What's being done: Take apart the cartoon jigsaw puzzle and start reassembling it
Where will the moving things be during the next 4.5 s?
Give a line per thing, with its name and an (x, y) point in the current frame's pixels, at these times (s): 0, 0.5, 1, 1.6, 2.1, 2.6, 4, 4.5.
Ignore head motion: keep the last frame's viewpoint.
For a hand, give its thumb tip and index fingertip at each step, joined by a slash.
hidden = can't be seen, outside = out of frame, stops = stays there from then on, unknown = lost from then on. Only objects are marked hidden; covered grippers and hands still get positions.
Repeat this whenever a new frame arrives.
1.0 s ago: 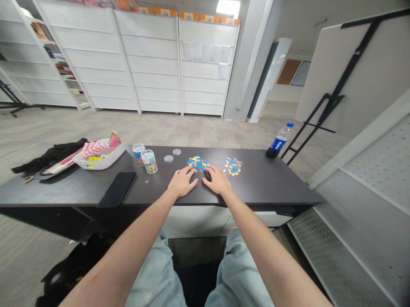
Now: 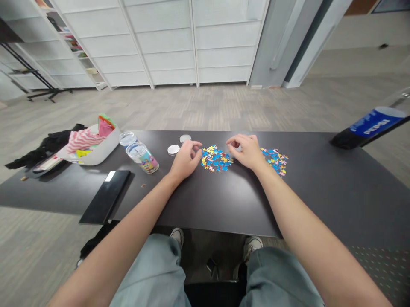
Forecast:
yellow puzzle piece: hidden hidden hidden (211, 149) (217, 145) (218, 169) (221, 183) (221, 183)
left hand: (199, 151)/(201, 146) (201, 151)/(202, 148) (202, 153)/(202, 150) (208, 152)/(207, 150) (219, 146)/(213, 146) (206, 141)/(203, 143) (203, 162)/(202, 157) (203, 160)/(204, 158)
right hand: (227, 146)/(225, 146) (225, 149)/(224, 151) (225, 151)/(223, 152) (223, 152)/(221, 153) (215, 147)/(221, 150) (218, 171)/(221, 169) (218, 154)/(220, 154) (216, 154)/(220, 154)

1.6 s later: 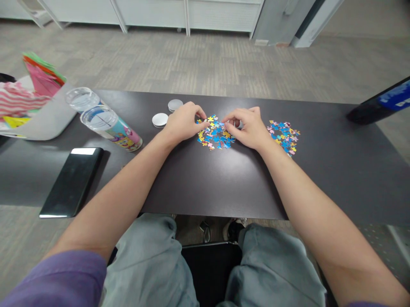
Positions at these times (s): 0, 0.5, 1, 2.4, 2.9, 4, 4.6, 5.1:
yellow puzzle piece: (210, 120) (221, 115) (221, 147) (223, 164) stops
yellow puzzle piece with red marks: hidden hidden hidden (201, 134) (203, 131) (213, 128) (219, 139) (218, 163)
left hand: (206, 124)/(204, 121) (222, 116)/(214, 115) (204, 110)/(201, 112) (200, 136)/(198, 131) (200, 134)/(201, 131) (212, 134)/(215, 129) (219, 146)/(216, 140) (220, 164)/(213, 163)
right hand: (225, 124)/(223, 125) (218, 117)/(223, 122) (220, 149)/(223, 146) (219, 127)/(221, 127) (218, 127)/(220, 126) (218, 127)/(224, 128) (214, 140)/(223, 134) (215, 125)/(227, 128)

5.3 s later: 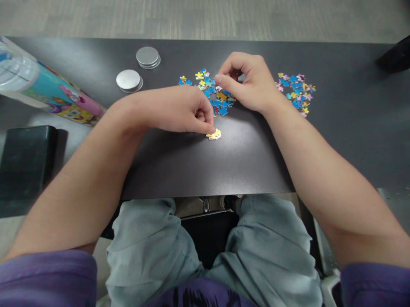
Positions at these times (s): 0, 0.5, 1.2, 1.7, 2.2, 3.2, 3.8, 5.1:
blue and yellow puzzle piece: hidden hidden hidden hidden hidden hidden (192, 108) (184, 104)
left hand: (216, 137)/(202, 135) (216, 136)/(203, 134) (213, 139)/(207, 133) (221, 138)/(205, 135) (220, 135)/(211, 130) (194, 114)/(191, 105) (188, 113)/(188, 106) (187, 108)/(181, 101)
right hand: (205, 82)/(221, 86) (206, 84)/(220, 86) (205, 84)/(221, 87) (206, 82)/(220, 87) (206, 83)/(222, 86) (205, 81)/(217, 86) (206, 82)/(218, 87) (197, 113)/(199, 108)

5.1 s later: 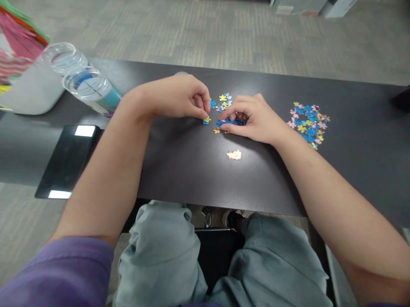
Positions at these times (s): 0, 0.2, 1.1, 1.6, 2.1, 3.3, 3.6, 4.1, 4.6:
blue and yellow puzzle piece: (207, 120) (205, 123) (211, 133) (214, 135) (213, 136) (204, 139) stops
red, yellow and blue puzzle piece: (217, 131) (216, 131) (219, 132) (221, 134) (219, 134) (210, 138) stops
left hand: (210, 124)/(204, 117) (204, 124)/(202, 118) (207, 140)/(209, 132) (208, 138)/(211, 131) (208, 136)/(205, 131) (210, 110)/(204, 107) (203, 103)/(198, 97) (205, 108)/(201, 102) (207, 101)/(205, 97)
right hand: (217, 129)/(218, 124) (216, 131)/(216, 127) (216, 134)/(223, 130) (218, 139)/(223, 133) (219, 138)/(223, 133) (234, 97)/(240, 108) (234, 99)/(243, 109) (235, 104)/(242, 111) (240, 113)/(239, 112)

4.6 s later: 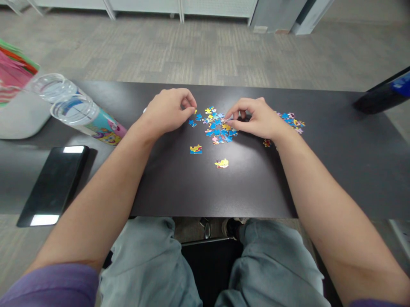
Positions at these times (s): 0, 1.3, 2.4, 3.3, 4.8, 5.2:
dark yellow puzzle piece: (226, 126) (228, 124) (208, 137) (198, 148) stops
left hand: (194, 115)/(192, 111) (210, 144)/(198, 141) (203, 120)/(199, 116) (204, 121)/(199, 117) (199, 120)/(199, 118) (199, 119)/(199, 118)
right hand: (225, 124)/(225, 122) (224, 132)/(231, 124) (199, 144)/(205, 136) (191, 148)/(195, 147) (195, 146)/(195, 146) (195, 146)/(194, 147)

